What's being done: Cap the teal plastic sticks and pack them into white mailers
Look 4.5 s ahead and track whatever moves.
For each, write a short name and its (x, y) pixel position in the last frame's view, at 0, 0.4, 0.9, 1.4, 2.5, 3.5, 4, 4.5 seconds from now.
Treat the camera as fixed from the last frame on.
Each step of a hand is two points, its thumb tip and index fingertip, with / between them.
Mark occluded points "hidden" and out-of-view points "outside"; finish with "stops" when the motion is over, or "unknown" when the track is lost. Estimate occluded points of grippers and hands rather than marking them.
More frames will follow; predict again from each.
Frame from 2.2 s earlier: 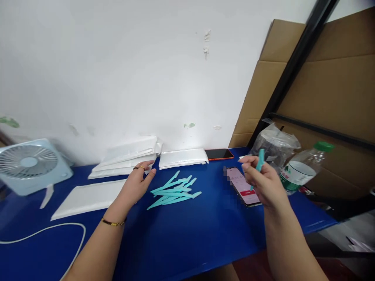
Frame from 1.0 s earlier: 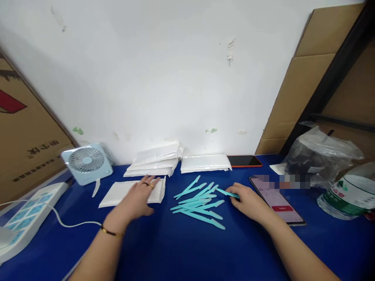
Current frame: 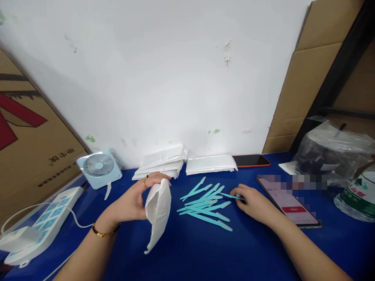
teal plastic stick: (234, 197) (234, 197) (234, 197) (241, 192) (243, 190) (241, 194) (242, 191) (249, 194)
bunch of teal plastic sticks: (205, 205) (205, 205) (205, 205) (205, 205) (211, 211) stops
white bubble mailer: (157, 207) (150, 158) (145, 156) (142, 201) stops
left hand: (162, 212)/(169, 186) (166, 171)/(178, 170) (157, 166)/(172, 159) (160, 200)/(169, 178) (220, 247)/(214, 208) (219, 175)/(215, 169) (217, 164)/(213, 166) (203, 192)/(200, 179)
right hand: (239, 201)/(231, 198) (240, 200)/(231, 198) (241, 201)/(232, 198) (246, 197)/(238, 193) (247, 193)/(240, 190) (246, 196)/(238, 194) (248, 193)/(240, 188) (283, 182)/(275, 177)

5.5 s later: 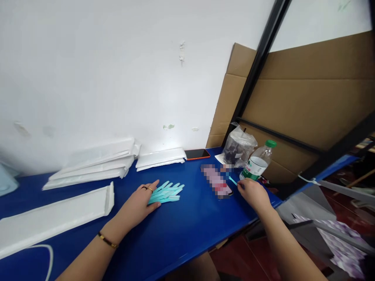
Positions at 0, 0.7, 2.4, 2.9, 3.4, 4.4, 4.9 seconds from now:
teal plastic stick: (236, 183) (240, 191) stops
bunch of teal plastic sticks: (164, 193) (158, 181) (170, 191) (162, 191) (151, 192) hidden hidden
white bubble mailer: (56, 219) (56, 219) (53, 219) (104, 205) (118, 206) (153, 188) (162, 155)
left hand: (159, 202)/(159, 181) (156, 191)/(156, 187) (87, 219)/(93, 187) (124, 210)/(137, 189) (145, 211)/(152, 186) (150, 186)/(151, 176) (136, 181)/(134, 175)
right hand: (239, 185)/(238, 187) (166, 159)/(157, 161) (179, 207)/(182, 202) (177, 192)/(175, 190) (156, 200)/(145, 188) (150, 161)/(160, 161) (179, 144)/(181, 148)

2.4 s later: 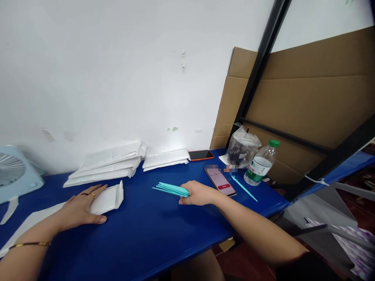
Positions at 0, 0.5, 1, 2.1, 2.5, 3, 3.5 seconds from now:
bunch of teal plastic sticks: (174, 190) (167, 189) (157, 189) hidden hidden hidden hidden
white bubble mailer: (73, 212) (114, 201) (127, 203) (158, 186) (167, 156) stops
white bubble mailer: (110, 154) (110, 154) (110, 154) (110, 154) (110, 154) (108, 158) (115, 186)
left hand: (101, 213)/(105, 185) (133, 206)/(144, 187) (152, 207)/(157, 185) (156, 184)/(156, 175) (143, 179)/(141, 174) (126, 175)/(126, 171) (96, 175)/(110, 169)
right hand: (183, 205)/(185, 200) (181, 190)/(179, 188) (161, 197)/(151, 186) (155, 160)/(164, 161) (183, 145)/(185, 149) (133, 155)/(133, 150) (142, 199)/(127, 199)

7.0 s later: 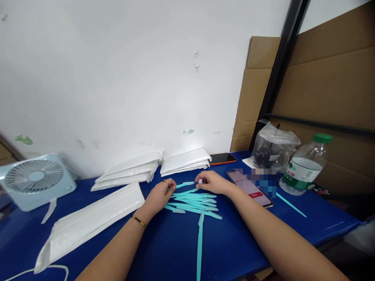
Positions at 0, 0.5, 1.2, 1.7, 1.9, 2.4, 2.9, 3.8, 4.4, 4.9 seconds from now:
left hand: (175, 187)/(175, 190) (178, 190)/(176, 187) (177, 190)/(178, 192) (174, 187)/(175, 189) (172, 186)/(173, 185) (173, 188)/(173, 191) (173, 185)/(174, 182) (183, 197)/(182, 200) (178, 194)/(177, 193) (173, 188)/(171, 191)
right hand: (197, 187)/(195, 185) (197, 186)/(197, 183) (195, 184)/(195, 186) (193, 186)/(194, 185) (199, 184)/(199, 181) (200, 188)/(202, 186) (201, 194)/(201, 192) (201, 197)/(202, 197) (203, 194)/(203, 192) (204, 186)/(205, 186)

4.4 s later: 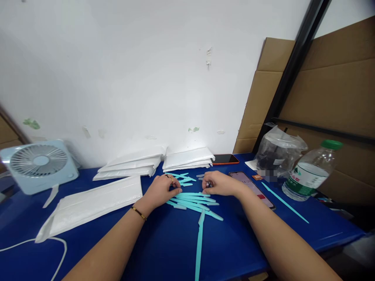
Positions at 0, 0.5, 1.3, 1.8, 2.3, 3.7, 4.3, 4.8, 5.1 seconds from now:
bunch of teal plastic sticks: (193, 201) (193, 201) (193, 201) (193, 201) (193, 201) (193, 201) (193, 201) (193, 201) (184, 185)
teal plastic stick: (200, 244) (200, 244) (200, 244) (200, 244) (200, 244) (200, 244) (200, 244) (191, 200) hidden
left hand: (181, 189)/(179, 189) (175, 183)/(173, 186) (174, 182)/(171, 183) (181, 189)/(178, 190) (185, 201)/(182, 201) (172, 206)/(169, 203) (184, 193)/(180, 191) (191, 199)/(187, 205) (187, 194)/(186, 178)
right hand: (205, 191)/(205, 189) (207, 183)/(207, 184) (210, 183)/(210, 182) (206, 191)/(207, 189) (204, 209)/(205, 204) (199, 189)/(201, 189) (205, 197)/(201, 190) (200, 202)/(201, 201) (208, 177)/(204, 176)

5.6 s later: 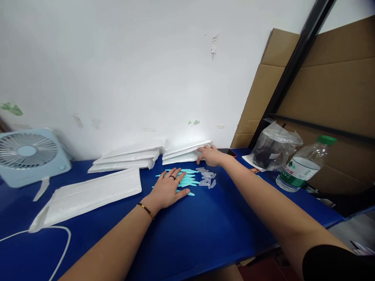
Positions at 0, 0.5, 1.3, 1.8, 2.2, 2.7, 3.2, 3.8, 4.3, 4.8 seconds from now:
bunch of teal plastic sticks: (180, 180) (185, 188) (183, 203) stops
teal plastic stick: hidden hidden (181, 188) (181, 188) (181, 188) (181, 188) (183, 188) (184, 181) stops
small clear plastic cap: hidden hidden (203, 165) (197, 168) (198, 171) (201, 173) (199, 172) hidden hidden hidden
left hand: (189, 191)/(187, 173) (192, 199)/(190, 181) (179, 178)/(181, 177) (180, 178)/(180, 178) (182, 179)/(182, 179) (178, 181)/(178, 175) (180, 189)/(177, 190) (181, 183)/(177, 184) (182, 193)/(180, 194) (180, 188)/(178, 190)
right hand: (207, 158)/(196, 160) (205, 159)/(196, 159) (205, 165)/(201, 165) (201, 169)/(199, 167) (200, 166)/(200, 168) (202, 170)/(201, 170) (200, 175)/(202, 174) (197, 182)/(197, 181) (210, 193)/(205, 190) (203, 182)/(201, 182)

